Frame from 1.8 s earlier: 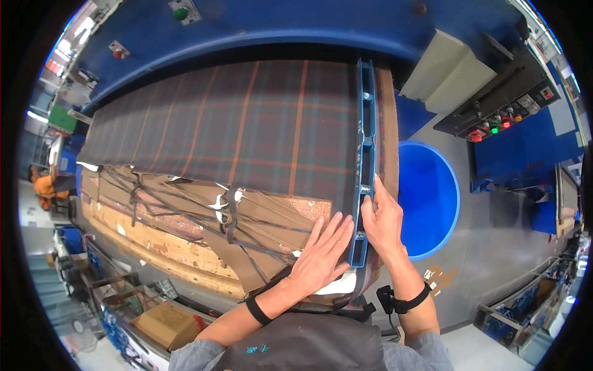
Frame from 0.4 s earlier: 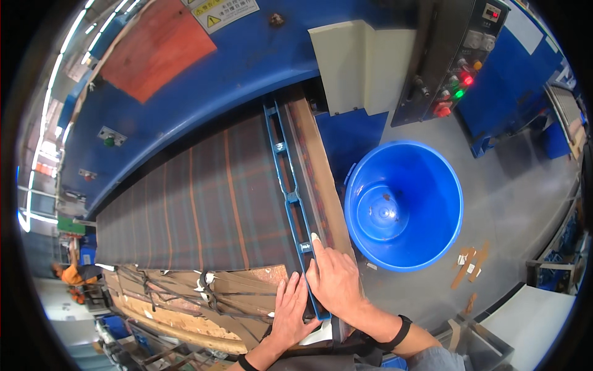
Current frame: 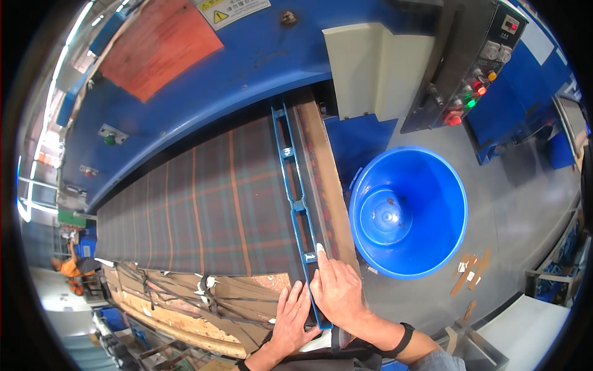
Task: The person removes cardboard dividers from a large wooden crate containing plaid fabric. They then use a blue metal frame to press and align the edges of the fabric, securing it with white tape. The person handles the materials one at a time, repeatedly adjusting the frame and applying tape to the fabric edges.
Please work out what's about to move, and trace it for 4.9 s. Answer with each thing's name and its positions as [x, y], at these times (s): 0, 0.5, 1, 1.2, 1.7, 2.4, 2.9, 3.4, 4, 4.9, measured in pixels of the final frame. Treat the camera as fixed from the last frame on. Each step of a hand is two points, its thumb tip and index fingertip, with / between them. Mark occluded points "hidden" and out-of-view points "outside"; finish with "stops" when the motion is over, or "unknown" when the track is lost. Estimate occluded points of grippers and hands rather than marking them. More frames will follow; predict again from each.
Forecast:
long blue metal cutting frame: [299, 206] [298, 206] [300, 213] [300, 213] [300, 213] [300, 204] [301, 208] [301, 209] [311, 206] [311, 206]
left hand: [322, 325]/[308, 290] [321, 327]/[309, 290] [321, 317]/[307, 281] [320, 315]/[306, 281] [309, 319]/[308, 280] [322, 319]/[309, 282] [321, 324]/[309, 288] [321, 326]/[308, 291] [321, 321]/[308, 283] [318, 317]/[308, 280]
right hand: [318, 274]/[321, 249] [319, 273]/[322, 245] [352, 280]/[360, 262] [351, 279]/[359, 261] [353, 277]/[358, 260] [323, 287]/[333, 264] [322, 292]/[326, 275] [323, 294]/[326, 275] [346, 283]/[342, 270] [351, 295]/[338, 288]

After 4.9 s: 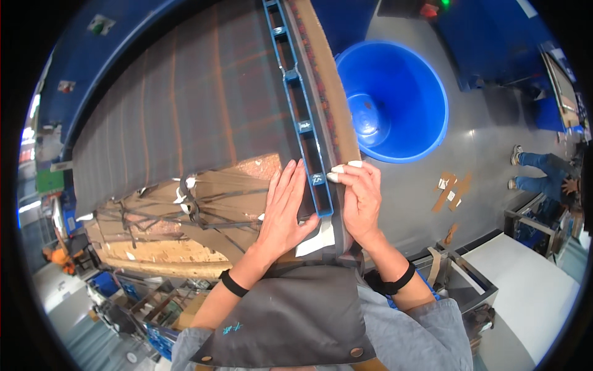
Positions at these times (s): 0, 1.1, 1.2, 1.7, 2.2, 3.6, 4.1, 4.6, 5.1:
wooden sliding table covered with plaid fabric: [204, 158] [198, 164] [199, 172] [194, 202] [183, 237] [153, 281] [153, 281] [165, 253] [190, 224]
left hand: [313, 215]/[303, 166] [225, 247]/[225, 247] [225, 246]/[224, 248] [221, 238]/[219, 242] [221, 244]/[217, 243] [76, 263]/[75, 256] [200, 257]/[197, 258] [198, 247]/[196, 247] [205, 255]/[204, 257]
right hand: [350, 185]/[336, 176] [363, 194]/[367, 176] [362, 193]/[365, 174] [380, 194]/[380, 178] [208, 281]/[204, 269] [131, 262]/[143, 257] [142, 248]/[150, 245] [207, 250]/[210, 244] [227, 266]/[228, 258]

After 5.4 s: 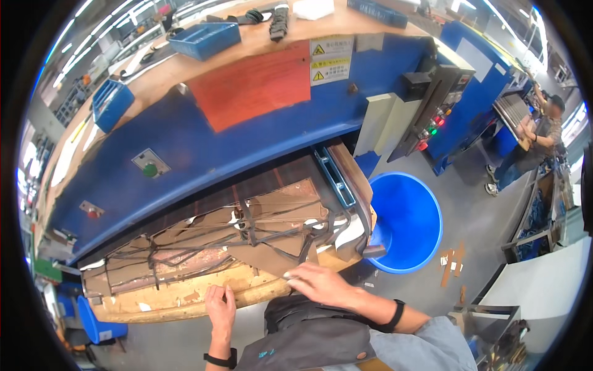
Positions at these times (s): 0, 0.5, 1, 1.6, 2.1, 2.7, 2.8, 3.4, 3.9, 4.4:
long blue metal cutting frame: [332, 172] [332, 172] [324, 194] [323, 194] [325, 194] [325, 193] [324, 192] [331, 196] [327, 196] [337, 195]
wooden sliding table covered with plaid fabric: [227, 237] [223, 248] stops
left hand: [228, 289]/[227, 294] [339, 257]/[330, 227] [335, 261]/[329, 234] [335, 261]/[329, 234] [335, 259]/[328, 234] [331, 214]/[334, 204] [334, 210]/[340, 203] [343, 207]/[346, 204] [332, 201]/[338, 205] [332, 201]/[336, 204]
right hand: [292, 282]/[291, 272] [347, 245]/[357, 219] [338, 249]/[350, 224] [343, 246]/[353, 221] [335, 223]/[337, 196] [336, 219]/[332, 203] [336, 220]/[333, 206] [344, 219]/[341, 216] [343, 220]/[342, 213] [355, 215]/[348, 207]

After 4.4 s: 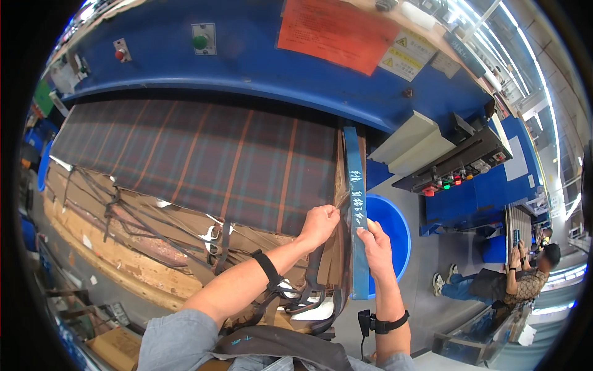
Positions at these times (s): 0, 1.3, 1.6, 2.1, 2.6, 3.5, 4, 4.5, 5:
long blue metal cutting frame: [357, 199] [373, 200] [368, 202] [368, 209] [367, 220] [445, 257] [358, 232] [344, 218] [349, 214]
bunch of cut plaid fabric strips: [339, 211] [330, 197] [329, 195] [315, 201] [329, 192] [314, 196] [321, 220] [310, 238] [301, 248]
left hand: [337, 209]/[337, 215] [336, 195]/[326, 202] [335, 196]/[333, 202] [316, 203]/[314, 207] [334, 191]/[328, 160] [327, 160]/[322, 169] [291, 176]/[309, 172] [295, 218]/[309, 214] [304, 241]/[316, 236]
right hand: [359, 230]/[353, 220] [383, 231]/[375, 223] [376, 234]/[369, 225] [375, 247]/[369, 235] [372, 274]/[367, 261] [407, 315]/[407, 307] [357, 294]/[361, 279] [336, 273]/[342, 260] [311, 249]/[343, 217]

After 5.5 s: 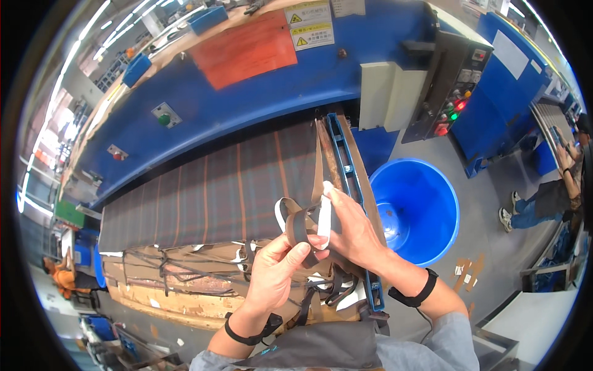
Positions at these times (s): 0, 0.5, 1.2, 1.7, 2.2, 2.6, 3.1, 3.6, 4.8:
long blue metal cutting frame: [354, 195] [354, 195] [354, 195] [354, 195] [354, 195] [360, 200] [382, 214] [422, 242] [347, 210]
bunch of cut plaid fabric strips: [301, 237] [303, 232] [268, 250] [226, 273] [227, 283] stops
looped brown and white strip: hidden hidden [292, 213] [292, 213] [293, 216] [302, 219] [295, 211] [303, 218] [298, 226]
left hand: [301, 244]/[313, 238] [302, 237]/[314, 232] [232, 220]/[247, 213] [172, 258]/[176, 252] [181, 287]/[166, 288] [279, 239]/[258, 206] [334, 249]/[333, 220] [328, 268]/[336, 257] [269, 308]/[265, 308]
right hand: [321, 227]/[327, 192] [333, 215]/[324, 203] [300, 278]/[299, 235] [288, 280]/[288, 269] [326, 252]/[323, 233] [359, 239]/[380, 210] [386, 240]/[387, 224] [422, 276]/[422, 262] [346, 230]/[351, 217]

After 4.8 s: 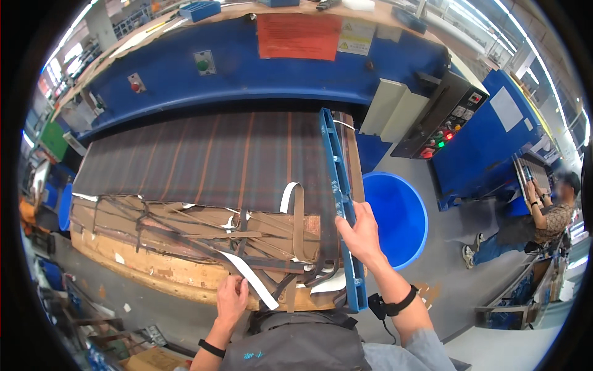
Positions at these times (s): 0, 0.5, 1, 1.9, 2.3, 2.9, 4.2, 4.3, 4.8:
long blue metal cutting frame: [343, 202] [328, 179] [329, 178] [325, 178] [325, 179] [323, 177] stops
left hand: [244, 282]/[240, 281] [312, 249]/[309, 219] [320, 268]/[323, 243] [321, 273]/[319, 266] [321, 269]/[321, 232] [320, 273]/[312, 231] [312, 279]/[314, 233] [313, 278]/[315, 233] [316, 274]/[317, 230]
right hand: [340, 219]/[345, 209] [320, 189]/[332, 182] [322, 184]/[334, 178] [319, 184]/[330, 177] [326, 183]/[331, 175] [326, 185]/[327, 177] [354, 209]/[350, 204] [361, 223]/[358, 219] [339, 238]/[339, 227]

